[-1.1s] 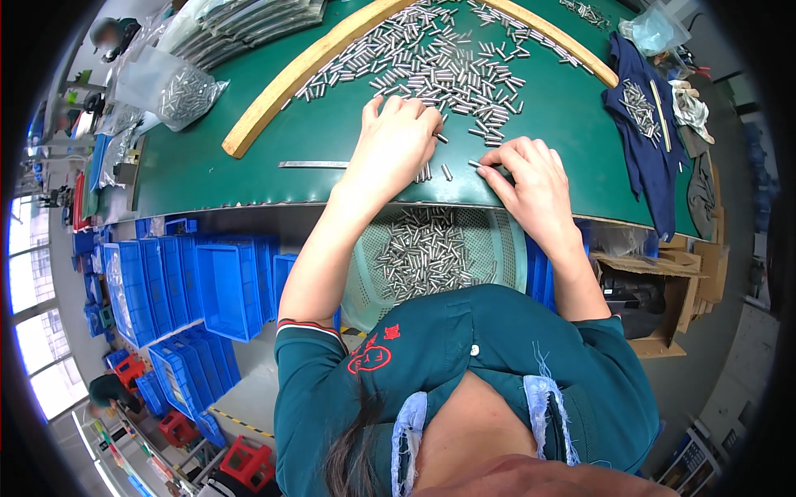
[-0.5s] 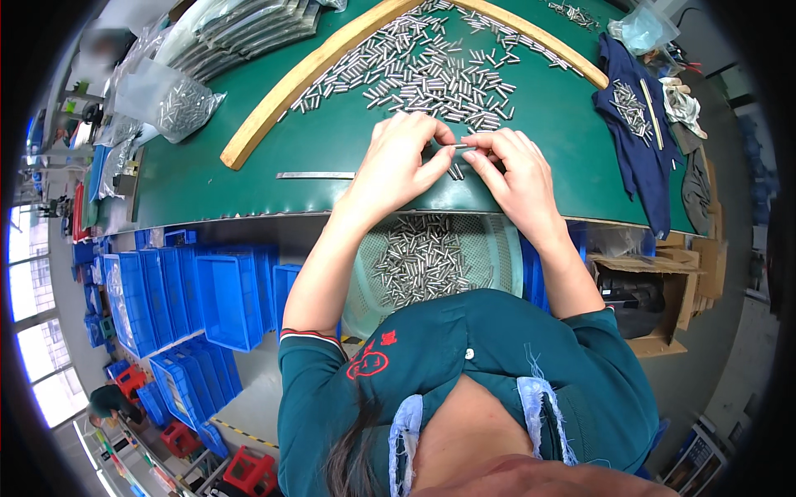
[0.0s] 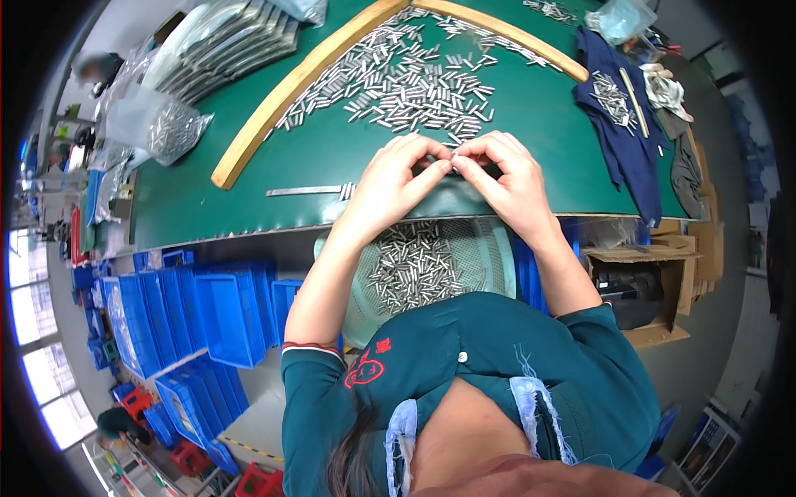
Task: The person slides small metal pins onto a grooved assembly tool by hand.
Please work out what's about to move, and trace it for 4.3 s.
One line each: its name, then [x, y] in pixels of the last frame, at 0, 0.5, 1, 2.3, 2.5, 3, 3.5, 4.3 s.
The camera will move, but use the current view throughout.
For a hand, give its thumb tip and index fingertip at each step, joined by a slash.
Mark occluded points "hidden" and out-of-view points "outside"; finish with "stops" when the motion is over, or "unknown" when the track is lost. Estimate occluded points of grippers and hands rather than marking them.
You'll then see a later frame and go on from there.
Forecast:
row of small metal pins: [348, 191] hidden hidden [345, 192] [349, 193] [397, 191] [420, 192] [356, 193]
small bunch of metal pins: hidden hidden [459, 155] [445, 182] [452, 182] [453, 183] hidden hidden
left hand: [445, 167]/[440, 156] [407, 198]/[406, 186] [419, 179]/[420, 166] [423, 189]/[424, 177] [431, 193]/[434, 181] [385, 185]/[386, 171] [419, 202]/[415, 178] [443, 145]/[442, 129]
right hand: [458, 164]/[462, 156] [636, 94]/[642, 92] [478, 166]/[478, 157] [464, 192]/[467, 171] [472, 193]/[479, 172] [452, 196]/[453, 171] [453, 191]/[458, 178] [469, 170]/[474, 160]

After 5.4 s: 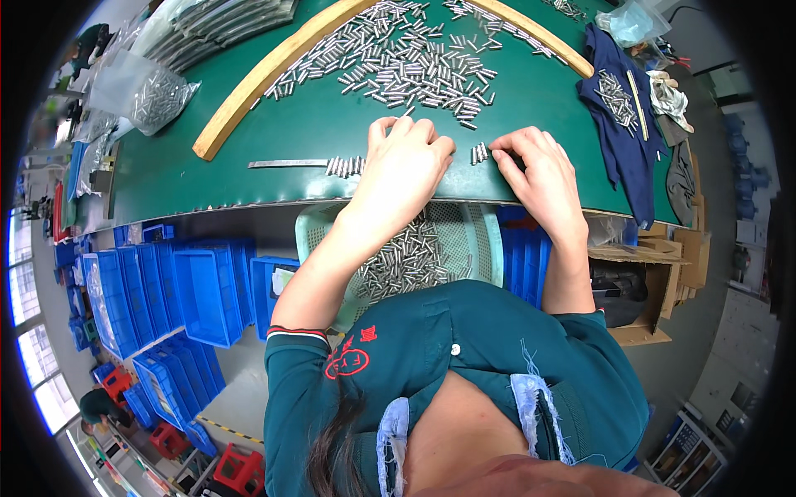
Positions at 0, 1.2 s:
small bunch of metal pins: [479, 153] [427, 165]
left hand: [444, 160]/[447, 151] [407, 124]/[402, 110]
right hand: [498, 159]/[498, 149] [459, 150]/[456, 129]

